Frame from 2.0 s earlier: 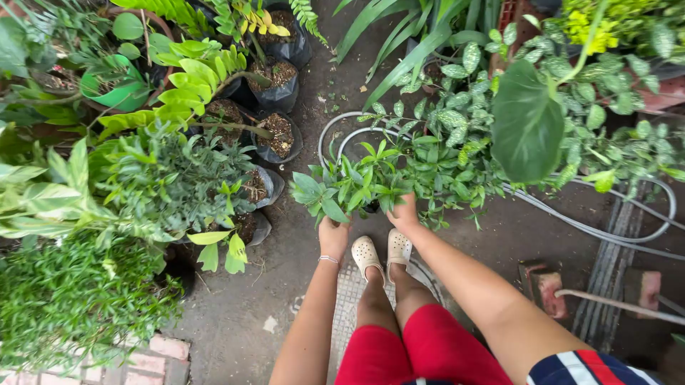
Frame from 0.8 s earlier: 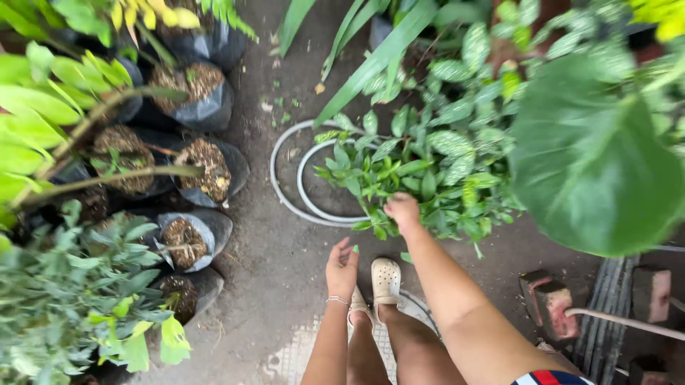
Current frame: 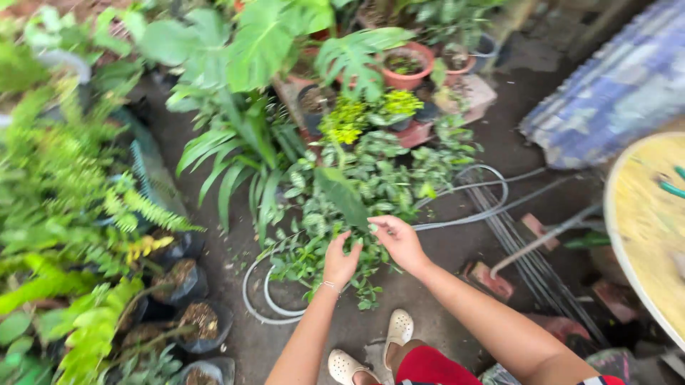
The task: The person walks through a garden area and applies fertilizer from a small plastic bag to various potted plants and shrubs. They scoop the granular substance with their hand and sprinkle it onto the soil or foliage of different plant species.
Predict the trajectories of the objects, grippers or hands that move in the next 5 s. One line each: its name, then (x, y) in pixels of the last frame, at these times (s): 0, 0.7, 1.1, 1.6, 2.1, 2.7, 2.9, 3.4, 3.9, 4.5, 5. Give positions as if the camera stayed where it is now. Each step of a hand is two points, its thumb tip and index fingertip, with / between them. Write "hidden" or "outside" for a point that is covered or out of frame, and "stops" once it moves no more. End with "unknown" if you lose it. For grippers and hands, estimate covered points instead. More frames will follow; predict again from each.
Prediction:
left hand: (359, 244)/(348, 232) (630, 257)/(618, 233) outside outside outside outside outside outside outside outside outside
right hand: (373, 230)/(368, 221) (683, 263)/(677, 251) outside outside outside outside outside (646, 200)/(659, 193) (678, 234)/outside outside outside

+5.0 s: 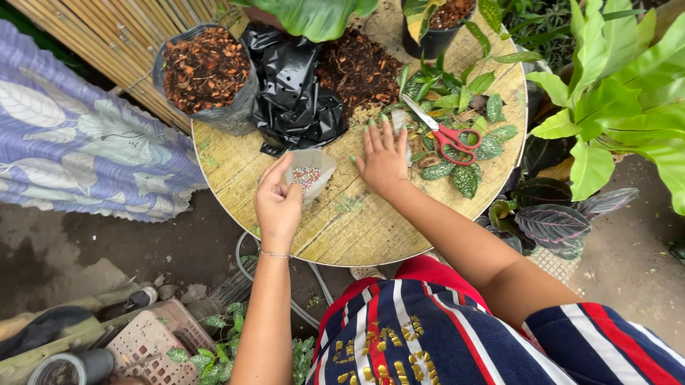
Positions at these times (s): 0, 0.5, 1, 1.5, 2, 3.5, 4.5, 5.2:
small translucent plastic bag of fertilizer: (308, 174) (366, 148) (378, 150) (417, 163) (617, 304) outside outside outside
left hand: (297, 185)/(291, 155) (353, 155)/(352, 125) (359, 161)/(364, 133) (400, 173)/(411, 137) (591, 296)/(631, 272) outside outside outside
right hand: (356, 155)/(369, 128) (390, 155)/(404, 128) (425, 174)/(426, 153) (463, 212)/(466, 186) (642, 356)/(660, 334) outside outside outside

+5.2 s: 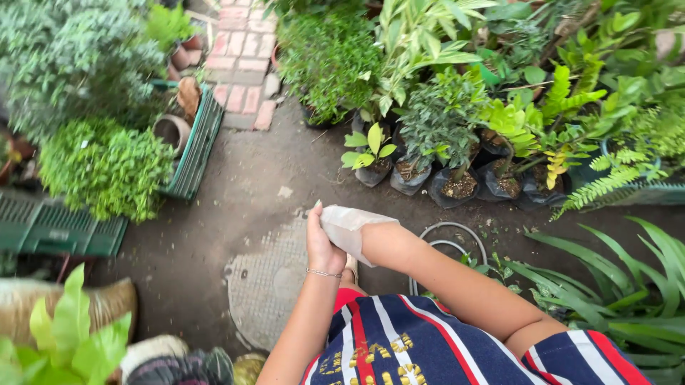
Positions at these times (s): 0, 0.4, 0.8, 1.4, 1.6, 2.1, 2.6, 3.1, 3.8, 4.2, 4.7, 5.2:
small translucent plastic bag of fertilizer: (348, 230) (342, 164) (395, 150) (445, 73) (451, 59) (489, 23) (458, 21) (473, 36) (414, 17) (420, 33) (426, 74) (426, 87)
left hand: (316, 206)/(333, 205) (318, 143)/(339, 142) (375, 139)/(400, 139) (426, 68)/(448, 69) (438, 57)/(456, 56) (462, 11)/(482, 14) (444, 26)/(459, 22) (452, 28)/(477, 21) outside (407, 7)/(414, 14) (413, 55)/(431, 56) (415, 66)/(430, 70)
right hand: (370, 249)/(366, 244) (354, 164)/(348, 159) (390, 141)/(386, 134) (626, 30)/(629, 22) (621, 94)/(620, 88) (597, 41)/(581, 50) outside/(587, 1) outside (416, 12)/outside (420, 45)/(417, 42) (432, 84)/(431, 84) (430, 93)/(432, 92)

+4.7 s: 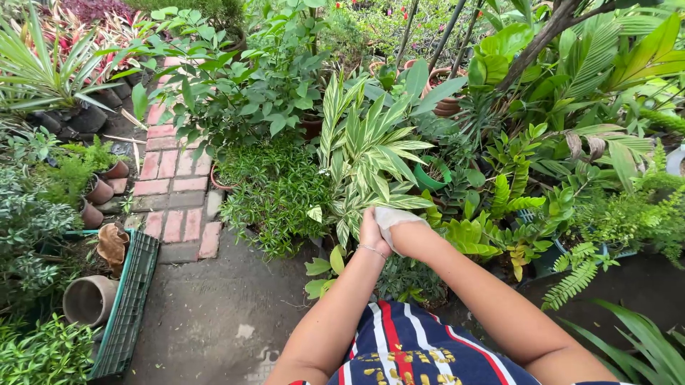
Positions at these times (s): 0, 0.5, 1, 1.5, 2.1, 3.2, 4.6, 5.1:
small translucent plastic bag of fertilizer: (391, 222) (392, 231) (392, 232) (390, 236) (378, 246) (306, 226) (357, 230) (367, 232)
left hand: (373, 206)/(391, 204) (376, 211)/(392, 212) (375, 214)/(392, 215) (374, 218)/(389, 221) (359, 231)/(373, 230) (279, 229)/(295, 213) (339, 220)/(358, 214) (350, 219)/(367, 216)
right hand: (401, 241)/(399, 237) (401, 248)/(401, 244) (404, 251)/(402, 247) (405, 258)/(404, 254) (393, 265)/(392, 260) (336, 207)/(331, 203) (352, 235)/(345, 228) (371, 239)/(362, 226)

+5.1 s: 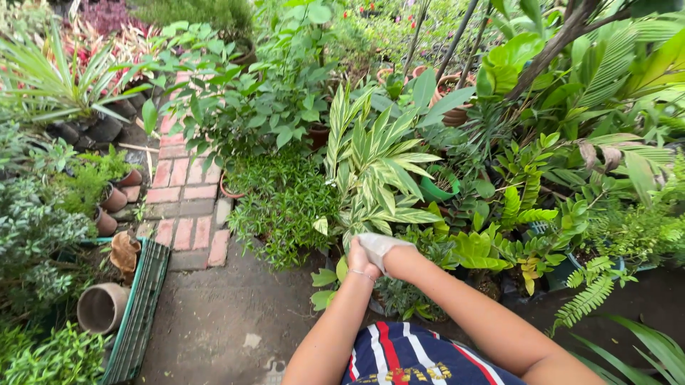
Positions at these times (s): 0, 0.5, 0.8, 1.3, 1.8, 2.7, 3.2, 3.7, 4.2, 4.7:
small translucent plastic bag of fertilizer: (376, 248) (382, 247) (390, 246) (408, 228) (409, 230) (405, 226) (392, 229) (381, 228) (321, 219) (202, 244)
left hand: (358, 235)/(375, 232) (366, 232)/(386, 231) (375, 232)/(394, 232) (390, 216)/(415, 215) (385, 217)/(407, 213) (381, 215)/(404, 210) (369, 218)/(388, 209) (356, 222)/(375, 207) (300, 219)/(313, 198) (175, 246)/(199, 225)
right hand: (378, 258)/(369, 245) (389, 261)/(383, 247) (398, 260)/(391, 245) (430, 247)/(423, 244) (523, 214)/(525, 206) (555, 292)/(549, 282) (532, 188)/(511, 199) (468, 145)/(457, 142) (346, 213)/(332, 213) (199, 258)/(196, 256)

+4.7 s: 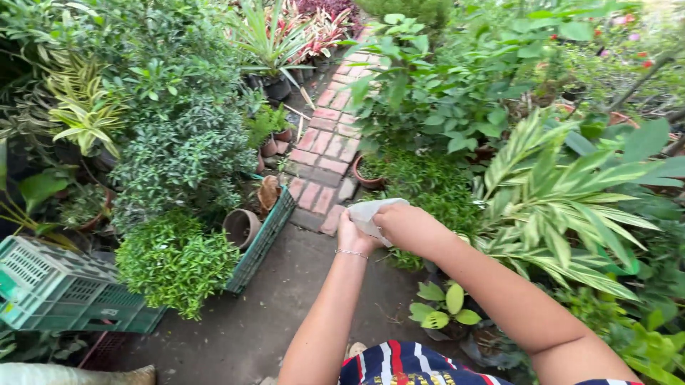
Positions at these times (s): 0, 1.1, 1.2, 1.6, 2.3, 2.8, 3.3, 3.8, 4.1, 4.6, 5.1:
small translucent plastic bag of fertilizer: (369, 217) (294, 138) (299, 129) (307, 100) (312, 25) outside outside outside outside outside outside
left hand: (347, 209)/(373, 200) (281, 133)/(297, 125) (284, 124)/(302, 117) (295, 93)/(313, 90) (304, 19)/(316, 17) outside outside outside outside outside outside
right hand: (387, 232)/(383, 229) (296, 141)/(292, 139) (300, 131)/(295, 127) (309, 100)/(303, 96) (309, 10)/(310, 13) outside outside outside outside outside outside

